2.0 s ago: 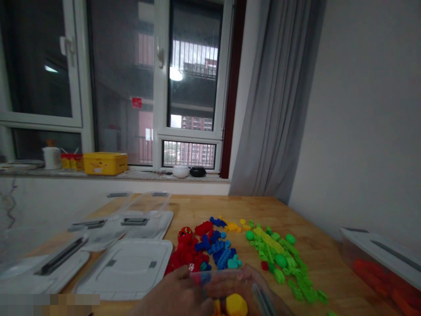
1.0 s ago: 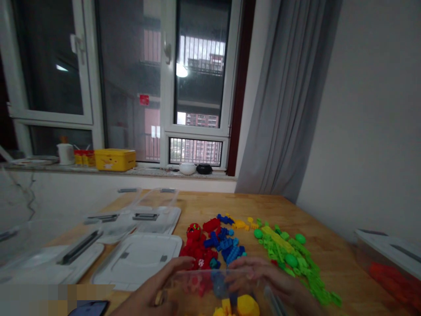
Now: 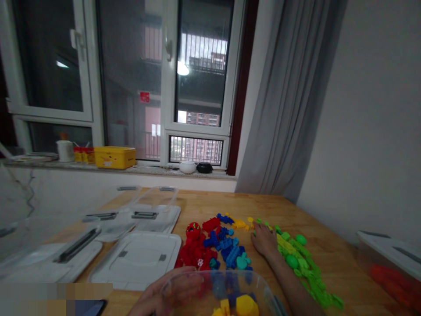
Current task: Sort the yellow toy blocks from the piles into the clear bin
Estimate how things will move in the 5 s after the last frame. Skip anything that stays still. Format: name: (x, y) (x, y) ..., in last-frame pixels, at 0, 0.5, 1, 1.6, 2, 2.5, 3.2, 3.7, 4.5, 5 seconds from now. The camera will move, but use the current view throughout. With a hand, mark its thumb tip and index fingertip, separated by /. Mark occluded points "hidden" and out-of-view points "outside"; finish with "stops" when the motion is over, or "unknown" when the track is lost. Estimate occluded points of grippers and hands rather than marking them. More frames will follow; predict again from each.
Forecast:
yellow toy block: hidden hidden hidden (248, 229) (238, 221) (227, 269) (233, 302) (227, 299) hidden hidden
left hand: (176, 305)/(196, 276) (178, 295)/(196, 277) (179, 297)/(196, 277) (174, 297)/(191, 274) (177, 292)/(191, 276) (175, 301)/(192, 275) (174, 305)/(188, 274) unknown
right hand: (255, 233)/(254, 223) (255, 234)/(254, 225) (252, 235)/(249, 230) (252, 238)/(245, 232) (237, 225)/(233, 217) (231, 279)/(219, 260) outside/(221, 290) (231, 308)/(222, 290) (248, 233)/(245, 223) (247, 235)/(245, 228)

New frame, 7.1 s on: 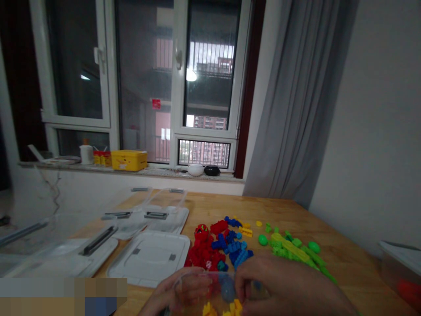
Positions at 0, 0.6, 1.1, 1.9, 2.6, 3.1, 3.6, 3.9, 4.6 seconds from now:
long yellow toy block: (245, 232) (245, 232) (245, 232) (245, 232) (246, 234) (244, 220) hidden (244, 302) (238, 310)
left hand: (187, 290)/(198, 273) (187, 295)/(201, 275) (185, 291)/(199, 274) (184, 294)/(197, 273) (187, 293)/(201, 275) (184, 292)/(199, 275) (187, 292)/(199, 275) (186, 298)/(198, 274) (183, 299)/(197, 275)
right hand: (251, 315)/(243, 305) (245, 310)/(244, 304) (248, 213)/(246, 217) (255, 237)/(251, 230) (254, 235)/(250, 231) (251, 221)/(248, 216) (247, 241)/(236, 237) (248, 292)/(231, 289) (248, 305)/(234, 300)

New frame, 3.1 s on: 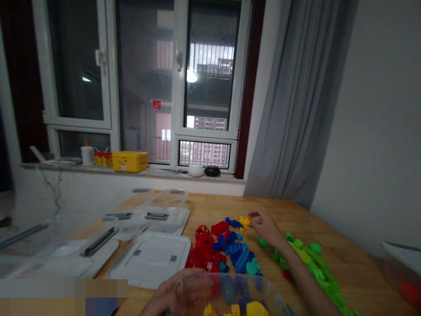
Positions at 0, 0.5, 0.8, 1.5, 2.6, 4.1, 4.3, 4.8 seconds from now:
long yellow toy block: (245, 221) (244, 250) (245, 304) (239, 312) hidden hidden hidden hidden
left hand: (185, 294)/(200, 276) (188, 293)/(200, 276) (187, 300)/(198, 275) (184, 300)/(198, 276) stops
right hand: (252, 222)/(249, 216) (248, 242)/(237, 238) (249, 294)/(232, 290) (250, 307)/(236, 302) (239, 236)/(236, 230) (249, 236)/(243, 231) (245, 239)/(241, 235) (247, 235)/(242, 231)

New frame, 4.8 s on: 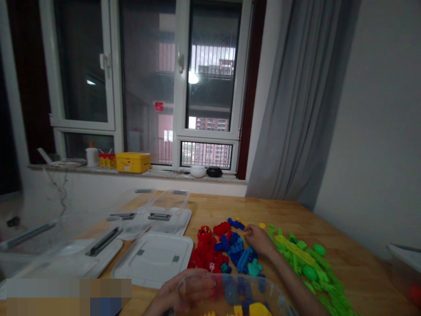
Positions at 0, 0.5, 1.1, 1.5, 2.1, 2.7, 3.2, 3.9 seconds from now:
small yellow toy block: (247, 232) (239, 234) (233, 309) hidden hidden hidden hidden hidden
yellow studded toy brick: (249, 227) (249, 227) (249, 227) (249, 227) (249, 227) (249, 227) (256, 234) hidden
right hand: (249, 236)/(244, 232) (243, 238)/(236, 231) outside (236, 304)/(224, 291) (247, 232)/(245, 223) (245, 233)/(245, 226) (250, 233)/(250, 232) (247, 214)/(248, 212)

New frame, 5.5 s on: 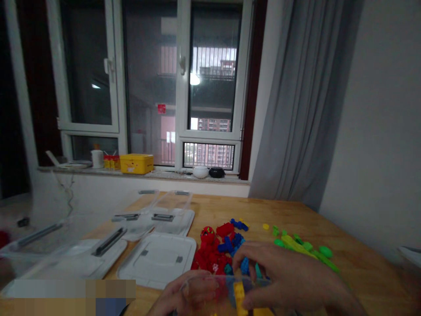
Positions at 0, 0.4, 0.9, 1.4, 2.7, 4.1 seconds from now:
yellow studded toy brick: (240, 298) (240, 313) hidden hidden hidden hidden
small yellow toy piece: hidden hidden hidden (247, 224) (249, 229) (251, 200)
right hand: (248, 307)/(237, 274) (243, 215)/(241, 210) (249, 232)/(248, 227) (247, 228)/(249, 221) (248, 232)/(250, 227) (248, 200)/(249, 196)

